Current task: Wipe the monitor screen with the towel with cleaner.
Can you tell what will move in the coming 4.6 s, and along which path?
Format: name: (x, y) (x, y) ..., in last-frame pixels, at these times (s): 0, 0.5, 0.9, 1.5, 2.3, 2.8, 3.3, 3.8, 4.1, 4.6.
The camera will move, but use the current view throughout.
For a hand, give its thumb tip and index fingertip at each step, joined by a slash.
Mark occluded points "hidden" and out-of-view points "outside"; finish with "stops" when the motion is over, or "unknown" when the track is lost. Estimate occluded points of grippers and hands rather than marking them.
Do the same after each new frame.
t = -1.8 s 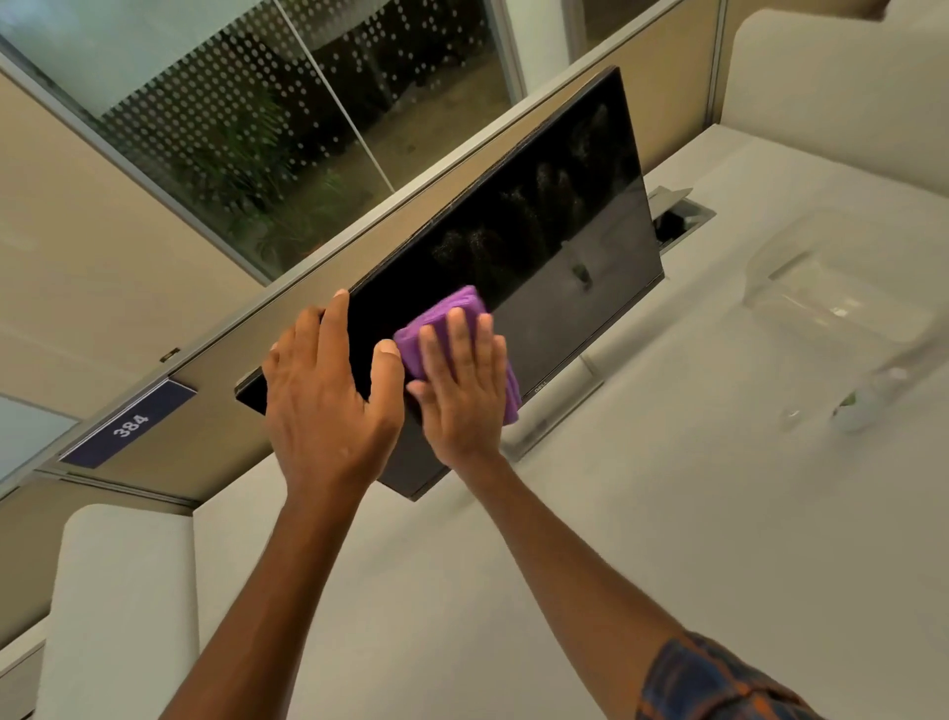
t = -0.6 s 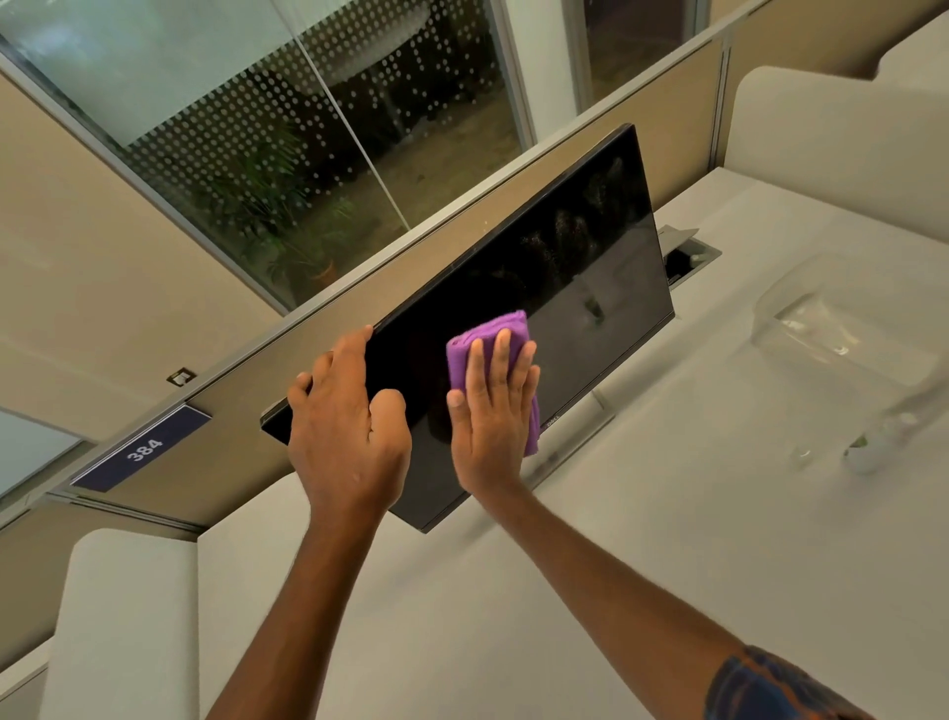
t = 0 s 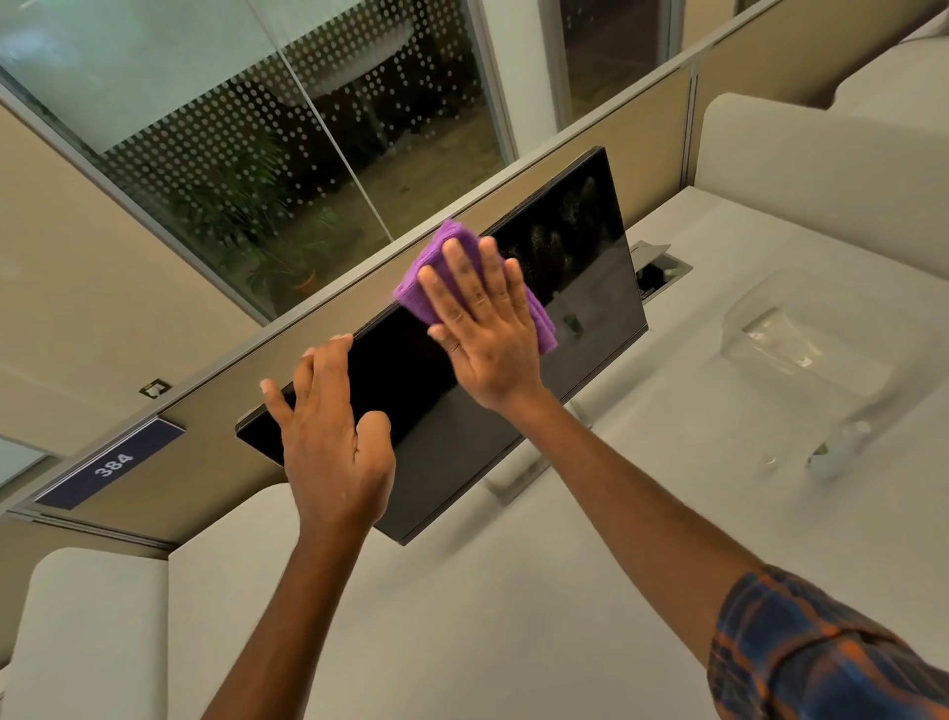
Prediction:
purple towel: (472, 294) (513, 357) (475, 290) (587, 306) (602, 197) (554, 299) (614, 249) (595, 335) (518, 411) (587, 355)
left hand: (370, 414)/(355, 345) (373, 414)/(351, 345) (378, 405)/(353, 338) (403, 394)/(366, 332) (476, 317)/(420, 281) (470, 324)/(414, 288) (462, 341)/(417, 289) (455, 350)/(417, 289) (452, 347)/(416, 290) (453, 358)/(412, 289)
right hand: (432, 316)/(436, 262) (477, 359)/(500, 316) (441, 308)/(446, 257) (564, 301)/(594, 268) (574, 190)/(611, 154) (501, 315)/(551, 260) (591, 235)/(629, 210) (580, 317)/(618, 309) (491, 403)/(547, 391) (568, 337)/(611, 332)

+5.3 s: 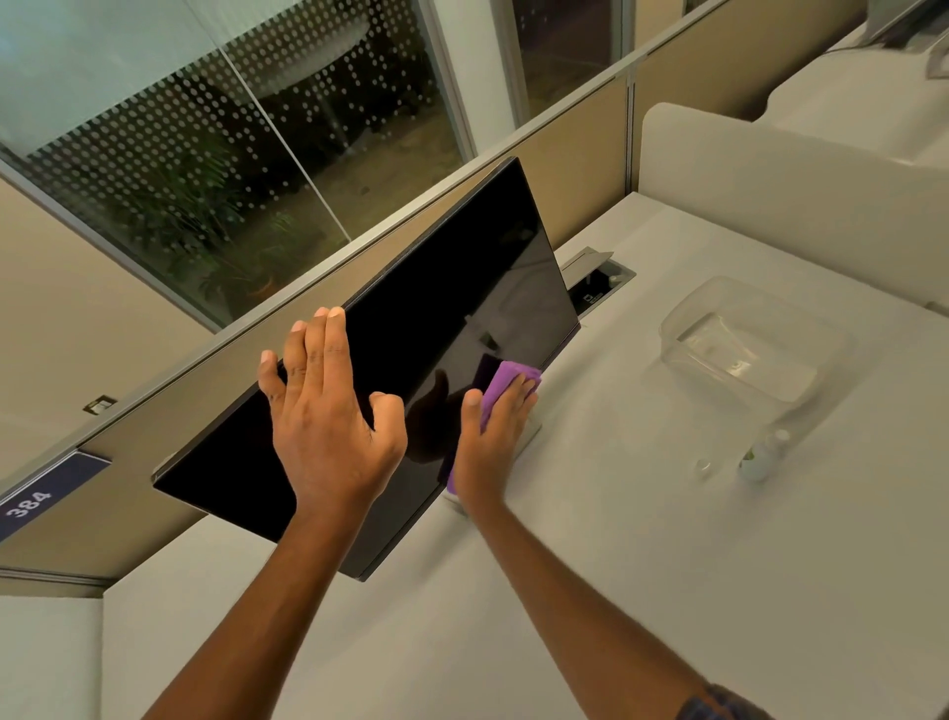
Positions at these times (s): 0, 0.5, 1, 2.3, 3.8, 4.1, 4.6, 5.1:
purple towel: (497, 413) (526, 366) (453, 452) (346, 575) (534, 252) (482, 296) (363, 384) (567, 282)
left hand: (374, 390)/(330, 314) (372, 386)/(334, 306) (371, 392)/(331, 312) (229, 524)/(192, 438) (272, 488)/(239, 411) stops
right hand: (472, 395)/(522, 380) (497, 354)/(546, 341) (409, 460)/(470, 430) (275, 642)/(333, 553) (518, 242)/(540, 204) (448, 294)/(474, 247) (323, 421)/(302, 365) (550, 261)/(578, 237)

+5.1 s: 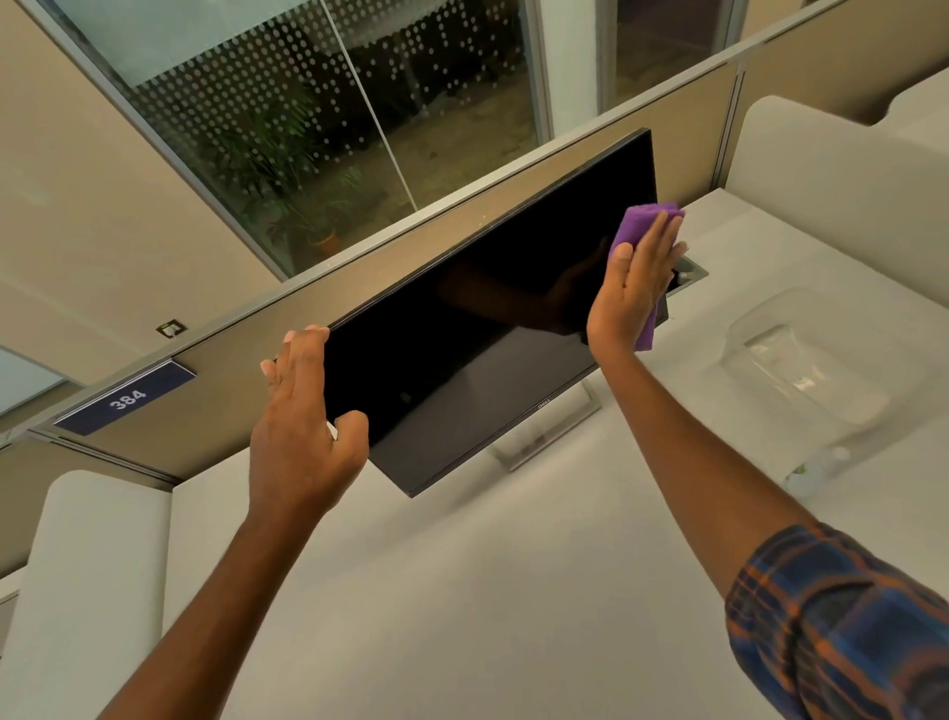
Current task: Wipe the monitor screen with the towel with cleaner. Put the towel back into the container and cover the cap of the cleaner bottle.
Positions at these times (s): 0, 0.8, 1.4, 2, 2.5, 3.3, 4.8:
purple towel: (644, 270) (553, 378) (643, 245) (616, 213) (623, 193) (670, 199) (809, 366)
left hand: (353, 414)/(336, 339) (503, 302)/(480, 236) (519, 303)/(485, 240) (515, 306)/(481, 232) (519, 292)/(488, 224) (529, 283)/(490, 218) (790, 409)/(783, 362)
right hand: (631, 246)/(663, 227) (528, 378)/(570, 353) (618, 217)/(659, 194) (591, 219)/(614, 170) (608, 234)/(625, 171) (671, 220)/(670, 171) (801, 364)/(793, 348)

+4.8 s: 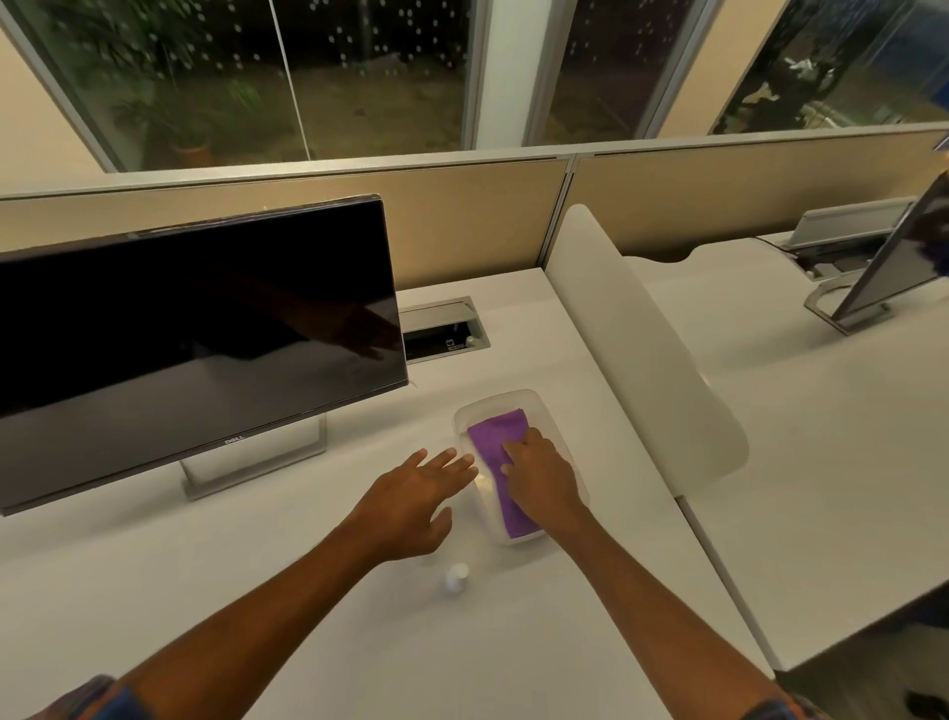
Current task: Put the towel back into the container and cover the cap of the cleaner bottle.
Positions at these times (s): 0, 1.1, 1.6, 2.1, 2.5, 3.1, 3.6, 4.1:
small clear cleaner spray bottle: (457, 579) (457, 579) (457, 579) (458, 580) (452, 582) (441, 584) (461, 527) (492, 470)
small clear bottle cap: hidden (414, 557) (442, 533) (461, 552) (459, 576) (448, 582) (477, 520) (505, 453)
left hand: (458, 510)/(476, 461) (415, 565)/(421, 542) (444, 551)/(441, 533) (463, 593)/(454, 545) (463, 602)/(458, 567) (458, 600)/(449, 575) (481, 538)/(480, 513) (480, 474)/(492, 450)
right hand: (504, 463)/(510, 444) (483, 523)/(484, 496) (453, 537)/(451, 510) (466, 553)/(461, 530) (459, 571)/(455, 546) (451, 622)/(448, 594) (485, 535)/(484, 506) (502, 461)/(509, 441)

